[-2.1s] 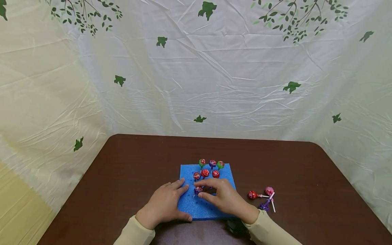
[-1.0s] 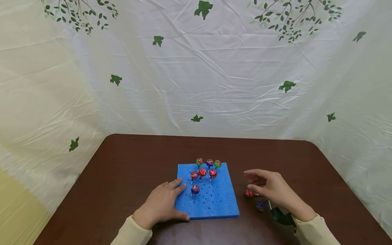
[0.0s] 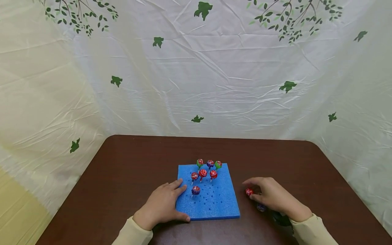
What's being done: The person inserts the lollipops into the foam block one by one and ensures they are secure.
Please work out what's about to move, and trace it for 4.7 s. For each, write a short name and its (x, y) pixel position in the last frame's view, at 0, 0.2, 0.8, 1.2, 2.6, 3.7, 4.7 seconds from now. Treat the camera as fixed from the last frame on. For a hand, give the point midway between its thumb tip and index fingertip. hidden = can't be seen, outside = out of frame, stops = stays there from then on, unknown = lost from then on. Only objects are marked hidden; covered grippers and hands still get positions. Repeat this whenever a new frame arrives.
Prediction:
red lollipop: (249, 193) (247, 185) (242, 180) (228, 179) (210, 184) (209, 185) (208, 188)
right hand: (251, 189) (250, 184) (245, 179) (233, 179) (214, 183) (214, 184) (213, 188)

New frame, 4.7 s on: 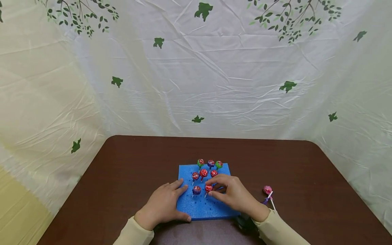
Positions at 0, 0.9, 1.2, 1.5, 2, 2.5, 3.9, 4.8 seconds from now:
pink lollipop: (267, 190) (267, 190) (267, 190) (267, 190) (267, 190) (267, 189) (263, 169) (225, 175)
right hand: (213, 187) (222, 181) (231, 175) (244, 171) (268, 173) (267, 181) (265, 167) (230, 174)

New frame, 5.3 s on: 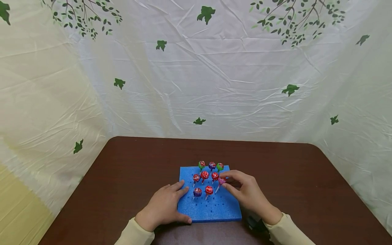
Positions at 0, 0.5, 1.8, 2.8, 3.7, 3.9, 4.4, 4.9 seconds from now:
right hand: (227, 181) (227, 183) (225, 187) (231, 185) (259, 194) (260, 196) (261, 204) (261, 201)

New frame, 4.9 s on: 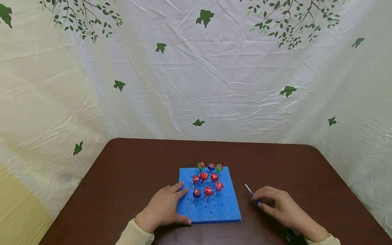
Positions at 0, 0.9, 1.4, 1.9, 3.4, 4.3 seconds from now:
purple lollipop: (258, 202) (251, 185) (237, 181) (234, 184) (228, 189) (226, 190)
right hand: (260, 201) (253, 185) (239, 180) (237, 183) (233, 188) (232, 189)

